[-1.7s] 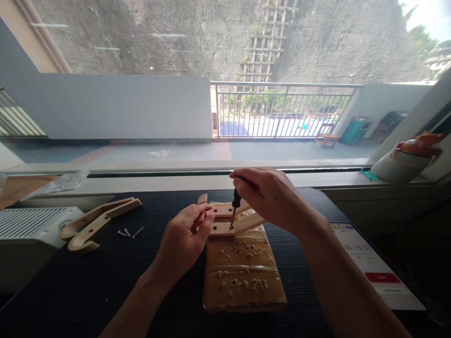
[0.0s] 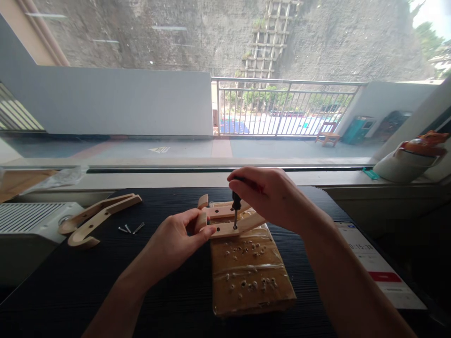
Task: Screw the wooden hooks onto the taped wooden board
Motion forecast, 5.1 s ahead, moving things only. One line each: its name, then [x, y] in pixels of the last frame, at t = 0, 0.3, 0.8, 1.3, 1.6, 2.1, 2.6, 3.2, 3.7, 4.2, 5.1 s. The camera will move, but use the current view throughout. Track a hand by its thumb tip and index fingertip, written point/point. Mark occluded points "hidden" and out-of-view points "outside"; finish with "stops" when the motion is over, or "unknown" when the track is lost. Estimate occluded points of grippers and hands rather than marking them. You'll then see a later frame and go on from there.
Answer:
right hand: [235, 185]/[231, 191] [237, 186]/[235, 189] [237, 186]/[234, 191] [237, 186]/[236, 190] [239, 182]/[247, 189] [236, 184]/[245, 190] [238, 183]/[241, 188] [235, 189]/[235, 189] [225, 196]/[227, 198] [234, 187]/[235, 193] [240, 185]/[243, 188]

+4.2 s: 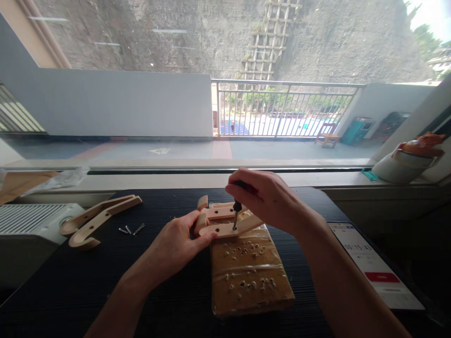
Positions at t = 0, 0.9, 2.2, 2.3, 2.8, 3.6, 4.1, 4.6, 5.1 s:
right hand: [233, 188]/[234, 194] [240, 186]/[242, 189] [240, 184]/[243, 190] [238, 188]/[236, 190] [236, 189]/[238, 193] [239, 186]/[243, 188] [238, 186]/[244, 190] stops

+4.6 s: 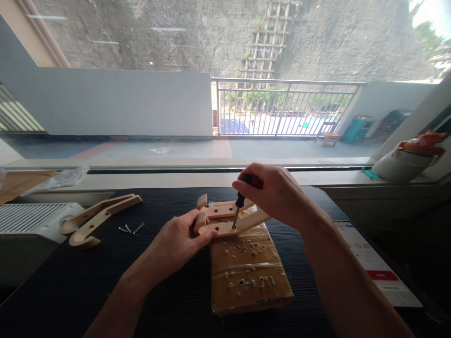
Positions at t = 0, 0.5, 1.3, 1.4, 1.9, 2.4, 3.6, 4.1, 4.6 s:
right hand: [238, 184]/[242, 189] [236, 184]/[240, 190] [234, 191]/[230, 192] [236, 186]/[238, 191] [238, 184]/[241, 189] [238, 185]/[243, 190] [240, 186]/[241, 190] [237, 185]/[242, 190] [244, 183]/[240, 185]

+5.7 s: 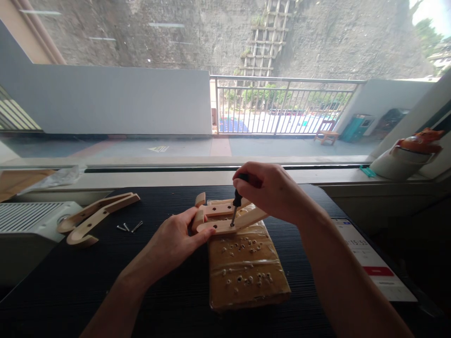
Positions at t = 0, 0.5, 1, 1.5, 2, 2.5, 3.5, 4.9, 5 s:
left hand: [215, 228]/[209, 224] [214, 227]/[209, 223] [214, 227]/[210, 222] [214, 227]/[210, 223] [214, 228]/[209, 224] [214, 226]/[210, 222] [210, 222]/[205, 214] [214, 222]/[215, 211] [216, 224]/[219, 213]

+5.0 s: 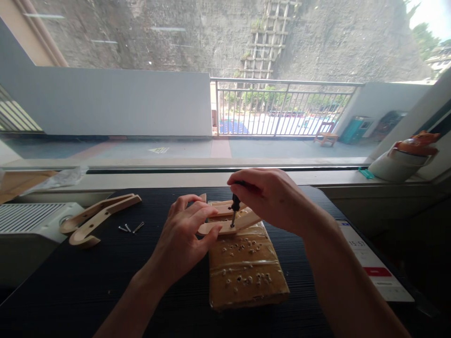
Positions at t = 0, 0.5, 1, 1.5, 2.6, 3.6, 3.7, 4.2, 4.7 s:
left hand: [216, 225]/[219, 214] [223, 230]/[232, 230] [223, 238]/[236, 231] [228, 240]/[239, 234] stops
right hand: [239, 186]/[234, 192] [237, 200]/[232, 202] [226, 196]/[225, 202] [233, 195]/[235, 201] [235, 198]/[235, 203] [230, 194]/[236, 197] stops

